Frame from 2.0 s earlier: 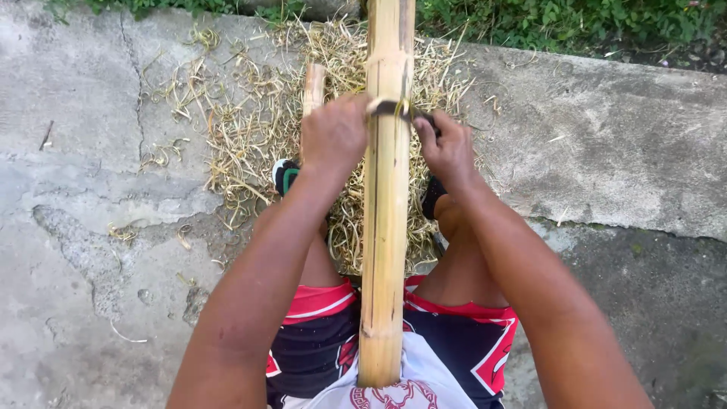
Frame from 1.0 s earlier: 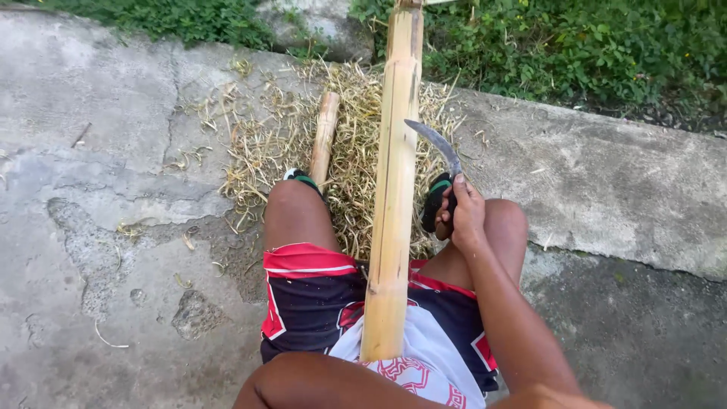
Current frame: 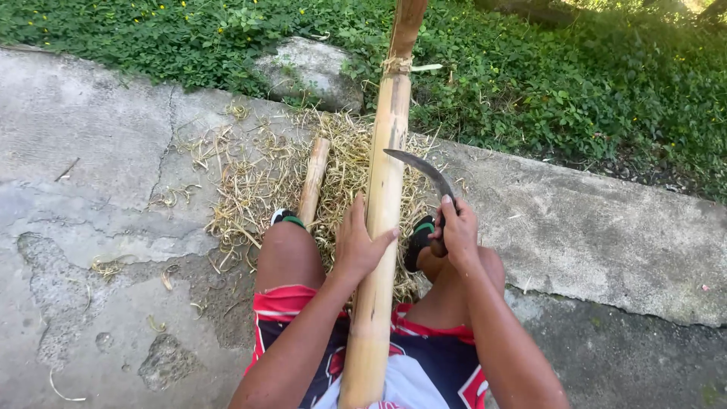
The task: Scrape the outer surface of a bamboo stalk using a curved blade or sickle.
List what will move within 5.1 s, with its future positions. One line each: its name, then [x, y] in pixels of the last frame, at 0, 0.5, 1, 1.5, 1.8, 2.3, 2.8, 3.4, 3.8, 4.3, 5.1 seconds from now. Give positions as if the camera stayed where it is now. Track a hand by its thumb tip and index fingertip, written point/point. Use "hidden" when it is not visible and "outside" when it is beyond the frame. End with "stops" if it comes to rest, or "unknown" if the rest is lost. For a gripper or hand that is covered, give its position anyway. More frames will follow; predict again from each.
curved sickle with dark handle: [441, 183] [406, 93] [393, 83] [394, 84] [395, 66] [395, 105] [384, 189] [399, 80] [402, 97] [401, 113] [398, 161]
long pale bamboo stalk: [381, 227] [372, 199] stops
left hand: [394, 227]/[362, 192] [366, 104]/[369, 79] [352, 102]/[357, 78] [362, 82]/[362, 89] [363, 61]/[361, 65] [361, 95]/[358, 106] [347, 179]/[342, 192] [368, 71]/[363, 77] [369, 85]/[362, 92] [370, 98]/[362, 104] [361, 149]/[352, 157]
right hand: [445, 197]/[440, 210] [410, 98]/[417, 115] [396, 86]/[408, 102] [402, 88]/[411, 104] [399, 69]/[412, 82] [399, 109]/[405, 125] [391, 191]/[401, 204] [404, 83]/[413, 97] [406, 102]/[413, 116] [403, 119]/[408, 134] [399, 167]/[405, 181]

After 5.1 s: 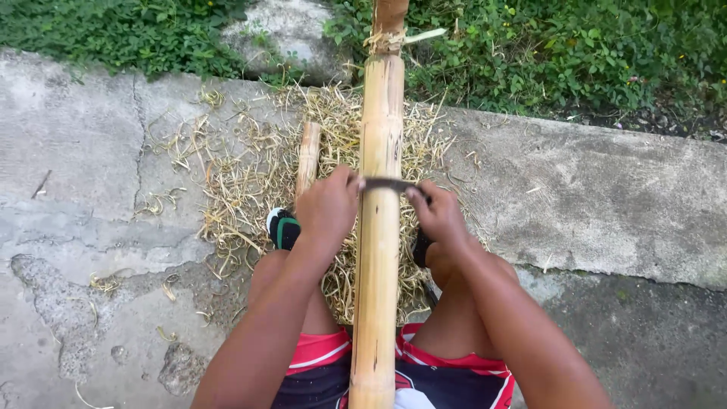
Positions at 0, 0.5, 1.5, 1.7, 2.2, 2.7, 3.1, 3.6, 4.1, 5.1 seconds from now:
curved sickle with dark handle: [406, 186] [406, 138] [402, 138] [401, 88] [399, 75] [397, 170] [414, 98] [414, 91] [409, 189] [419, 102]
left hand: [360, 180]/[351, 189] [371, 120]/[358, 128] [356, 131]/[350, 137] [356, 84]/[354, 85] [358, 68]/[350, 74] [344, 168]/[346, 176] [374, 85]/[368, 97] [372, 77]/[362, 88] [371, 179]/[356, 185] [383, 83]/[370, 95]
right hand: [408, 192]/[416, 204] [409, 144]/[414, 160] [406, 144]/[414, 159] [405, 95]/[416, 112] [405, 82]/[415, 98] [402, 168]/[416, 187] [419, 106]/[424, 124] [418, 93]/[426, 109] [412, 192]/[415, 202] [421, 108]/[423, 122]

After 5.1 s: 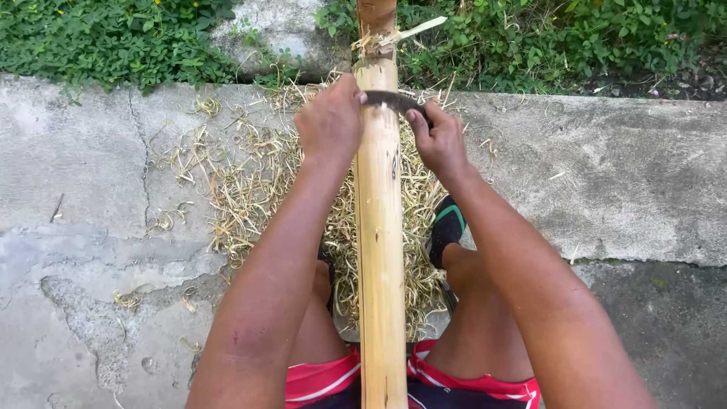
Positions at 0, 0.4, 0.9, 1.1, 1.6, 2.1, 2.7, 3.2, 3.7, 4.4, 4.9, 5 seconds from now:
curved sickle with dark handle: [407, 106] [411, 155] [420, 303] [468, 237] [466, 245] [426, 173] [385, 76] [389, 129] [388, 175] [391, 89] [391, 155] [391, 170]
long pale bamboo stalk: [381, 233] [381, 233] [381, 233] [389, 247] [402, 256] [398, 257] [382, 244] stops
left hand: [364, 90]/[351, 104] [367, 139]/[358, 148] [357, 318]/[349, 306] [394, 304]/[369, 282] [411, 306]/[412, 297] [396, 307]/[355, 264] [345, 70]/[340, 71] [343, 124]/[340, 134] [339, 178]/[336, 186] [347, 80]/[344, 86] [347, 140]/[338, 152] [346, 155]/[340, 166]
right hand: [410, 111]/[414, 127] [414, 163]/[413, 176] [431, 297]/[434, 304] [476, 260]/[463, 272] [478, 271]/[467, 281] [435, 187]/[435, 202] [391, 83]/[412, 98] [394, 135]/[407, 150] [395, 182]/[408, 197] [395, 96]/[412, 112] [396, 158]/[405, 174] [395, 174]/[406, 189]

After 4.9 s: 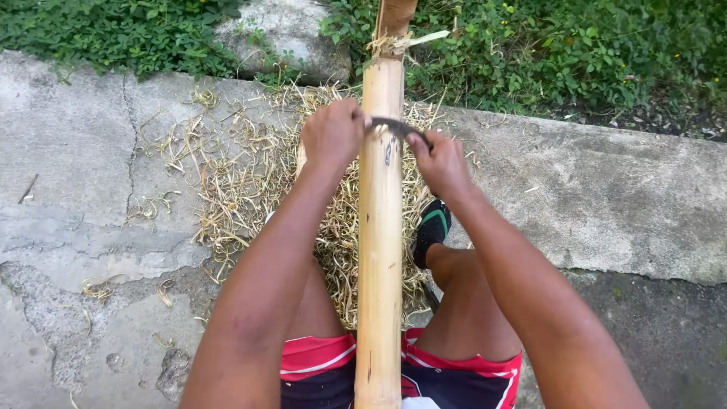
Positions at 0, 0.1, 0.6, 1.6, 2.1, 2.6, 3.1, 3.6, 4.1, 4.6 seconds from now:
curved sickle with dark handle: [406, 131] [406, 145] [405, 181] [417, 192] [421, 69] [426, 94] [424, 165] [465, 204] [463, 204] [444, 128]
long pale bamboo stalk: [379, 231] [379, 231] [379, 231] [379, 231] [379, 231] [379, 231] [379, 231] [394, 249] [406, 255] [396, 233]
left hand: [366, 113]/[355, 124] [365, 126]/[357, 137] [361, 174]/[358, 179] [377, 186]/[375, 186] [386, 52]/[380, 56] [384, 81]/[377, 85] [384, 158]/[377, 165] [413, 281]/[374, 249] [430, 291]/[412, 265] [408, 125]/[392, 94]
right hand: [411, 134]/[416, 151] [409, 149]/[416, 165] [412, 183]/[419, 198] [422, 197]/[429, 209] [427, 76]/[427, 93] [429, 100]/[433, 118] [428, 175]/[428, 188] [469, 228]/[456, 242] [474, 220]/[462, 235] [452, 134]/[455, 153]

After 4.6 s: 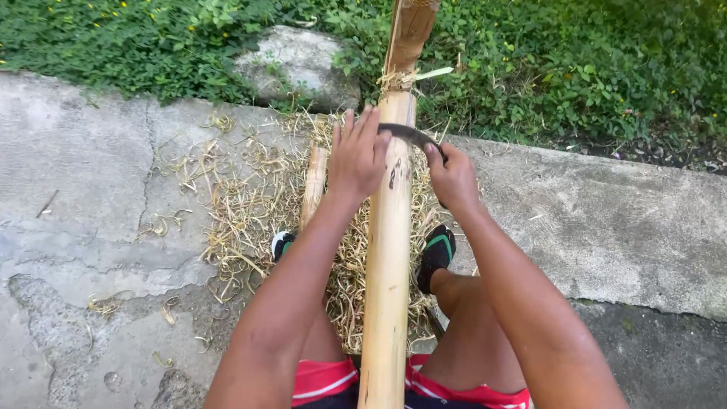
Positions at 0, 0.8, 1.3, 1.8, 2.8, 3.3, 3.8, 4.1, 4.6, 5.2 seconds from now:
curved sickle with dark handle: [421, 140] [406, 102] [400, 193] [406, 151] [412, 145] [407, 221] [413, 106] [417, 99] [414, 139] [410, 267]
left hand: [386, 136]/[372, 110] [367, 92]/[361, 102] [349, 183]/[345, 194] [366, 138]/[360, 143] [374, 127]/[360, 140] [361, 214]/[351, 218] [377, 88]/[368, 91] [382, 83]/[371, 81] [384, 121]/[371, 120] [364, 277]/[358, 274]
right hand: [430, 146]/[434, 164] [413, 106]/[419, 123] [404, 198]/[412, 214] [411, 156]/[415, 171] [417, 150]/[420, 169] [408, 224]/[415, 236] [419, 111]/[422, 127] [422, 104]/[422, 119] [419, 151]/[418, 165] [414, 271]/[422, 280]

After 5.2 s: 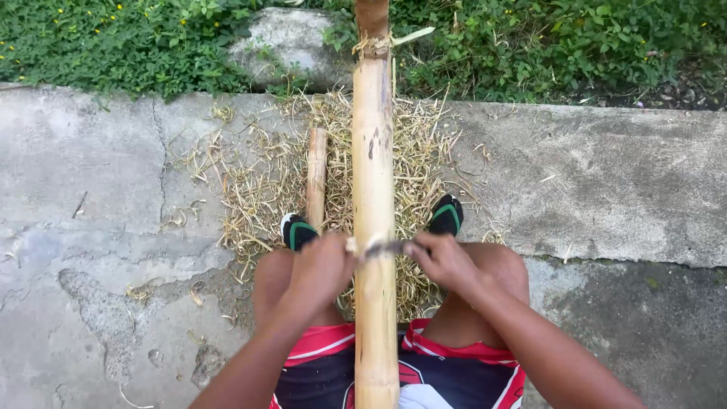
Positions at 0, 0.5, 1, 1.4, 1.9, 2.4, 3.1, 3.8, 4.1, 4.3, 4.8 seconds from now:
curved sickle with dark handle: [402, 247] [471, 183] [442, 208] [401, 134] [377, 75] [377, 111] [381, 84] [386, 117] [384, 141] [378, 94] [378, 91]
long pale bamboo stalk: [374, 224] [380, 236] [388, 241] [389, 229] stops
left hand: [355, 258]/[350, 256] [404, 247]/[371, 226] [402, 256]/[382, 236] [357, 150]/[346, 131] [340, 70]/[332, 77] [339, 109]/[330, 121] [340, 79]/[335, 84] [349, 114]/[335, 121] [340, 143]/[334, 149] [339, 94]/[333, 102] [339, 86]/[329, 91]
right hand: [407, 250]/[417, 258] [478, 203]/[462, 219] [450, 225]/[445, 239] [409, 145]/[417, 163] [383, 80]/[400, 95] [384, 121]/[393, 135] [390, 90]/[402, 108] [395, 124]/[402, 141] [392, 145]/[406, 161] [389, 101]/[400, 118] [388, 96]/[397, 111]

